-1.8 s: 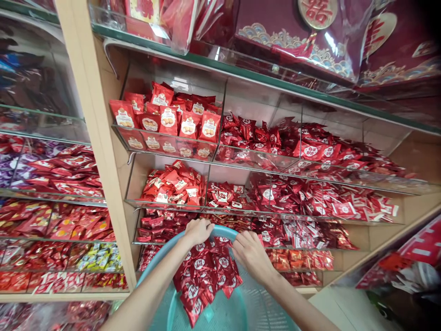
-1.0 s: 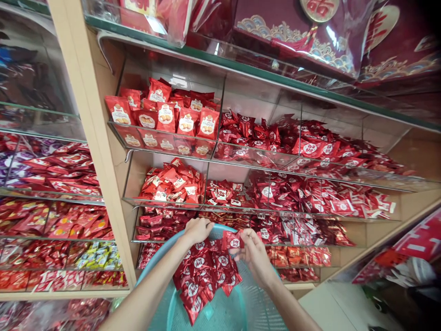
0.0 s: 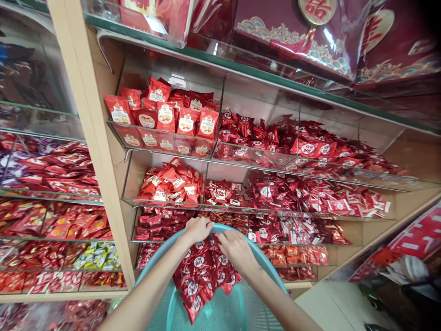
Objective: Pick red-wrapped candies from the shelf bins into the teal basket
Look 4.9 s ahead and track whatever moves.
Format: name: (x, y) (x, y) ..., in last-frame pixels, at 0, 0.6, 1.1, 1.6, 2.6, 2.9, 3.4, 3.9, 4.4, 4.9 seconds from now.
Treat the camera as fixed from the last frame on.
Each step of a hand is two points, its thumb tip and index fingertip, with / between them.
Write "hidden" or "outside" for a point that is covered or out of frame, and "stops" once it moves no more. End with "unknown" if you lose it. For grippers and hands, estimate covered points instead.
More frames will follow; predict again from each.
teal plastic basket: (214, 292) (214, 287) (211, 271) (210, 268) (215, 290) (217, 298) (217, 304) (214, 304) (216, 302) (217, 299)
dark red candy packet with round white label: hidden hidden hidden hidden (221, 251) (223, 269) (216, 296) (236, 271) (229, 287) (229, 287)
right hand: (222, 242)/(218, 240) (216, 244)/(213, 242) (248, 156)/(244, 153) (235, 131)/(237, 134) (225, 246)/(222, 247) (219, 262)/(215, 256) (208, 278)/(199, 286) (232, 253)/(228, 258) (214, 255)/(219, 260) (206, 241)/(209, 241)

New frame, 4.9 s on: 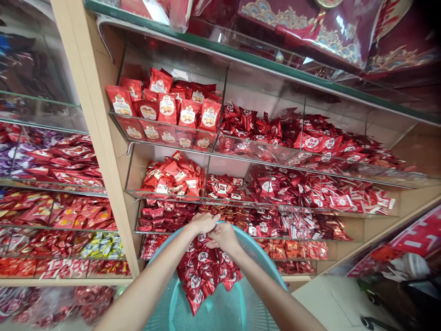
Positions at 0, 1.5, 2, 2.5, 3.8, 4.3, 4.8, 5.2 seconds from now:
teal plastic basket: (217, 287) hidden hidden (216, 283) (187, 311) (154, 309) (139, 307) (139, 307)
right hand: (207, 233)/(209, 233) (202, 248)/(195, 232) (213, 257)/(207, 250) (214, 255)/(208, 246) unknown

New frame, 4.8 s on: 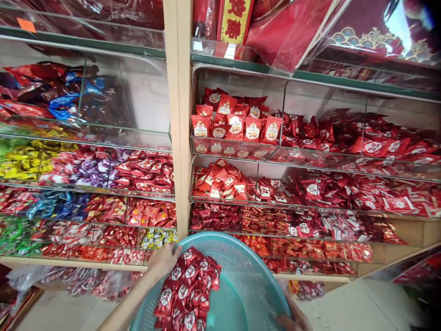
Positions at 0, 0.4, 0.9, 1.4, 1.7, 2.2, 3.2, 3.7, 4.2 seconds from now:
teal plastic basket: (212, 292) (214, 292) (226, 295) (222, 281) (223, 280) (222, 281) (227, 289) stops
bright red candy packet with cream label: hidden hidden hidden hidden hidden (241, 190) (213, 245) stops
left hand: (180, 246)/(177, 249) (194, 231)/(189, 239) (208, 235)/(197, 243) (205, 231)/(195, 236) (204, 230)/(196, 234) (204, 230)/(196, 236) (208, 245)/(205, 247) (208, 244)/(204, 250) (207, 239)/(204, 248)
right hand: (282, 314)/(272, 289) (275, 298)/(264, 272) (286, 302)/(273, 279) (276, 270)/(274, 257) (256, 199)/(249, 192) (245, 185)/(242, 188) (221, 240)/(219, 243) (219, 238)/(216, 242) (218, 248)/(214, 234)

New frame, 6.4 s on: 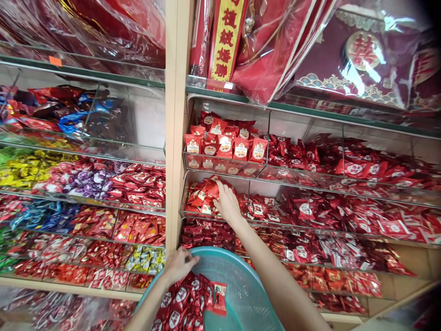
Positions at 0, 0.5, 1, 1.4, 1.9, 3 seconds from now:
teal plastic basket: (212, 300) (212, 316) (216, 319) (215, 324) stops
bright red candy packet with cream label: hidden (233, 240) (228, 280) (222, 292) (221, 291) (236, 318)
right hand: (217, 199)/(216, 180) (226, 242)/(230, 227) (225, 282)/(224, 277) (224, 302)/(219, 285) (221, 317)/(218, 291) (210, 281)/(210, 290)

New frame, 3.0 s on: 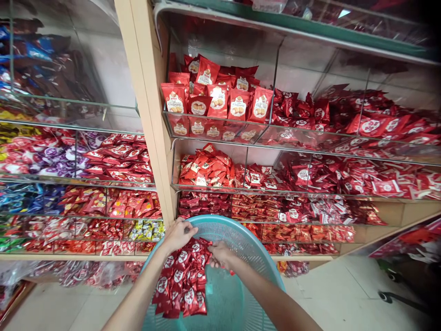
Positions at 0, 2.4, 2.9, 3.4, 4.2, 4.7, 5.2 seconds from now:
left hand: (197, 228)/(193, 233) (198, 228)/(193, 233) (198, 228)/(193, 233) (195, 221)/(192, 231) (189, 213)/(191, 227) (190, 216)/(191, 227) (190, 216)/(192, 227)
right hand: (207, 245)/(208, 252) (214, 231)/(207, 233) (210, 231)/(209, 235) (211, 228)/(207, 234) (176, 244)/(175, 248) (223, 273)/(216, 248) (212, 266)/(209, 247)

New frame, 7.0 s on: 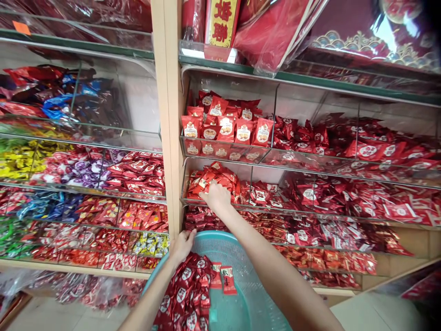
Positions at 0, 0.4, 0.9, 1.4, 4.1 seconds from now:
bright red candy packet with cream label: hidden hidden (234, 209) (215, 248) (231, 277)
left hand: (196, 229)/(194, 244) (198, 232)/(193, 244) (199, 232)/(194, 243) (204, 238)/(205, 244) (207, 229)/(209, 237)

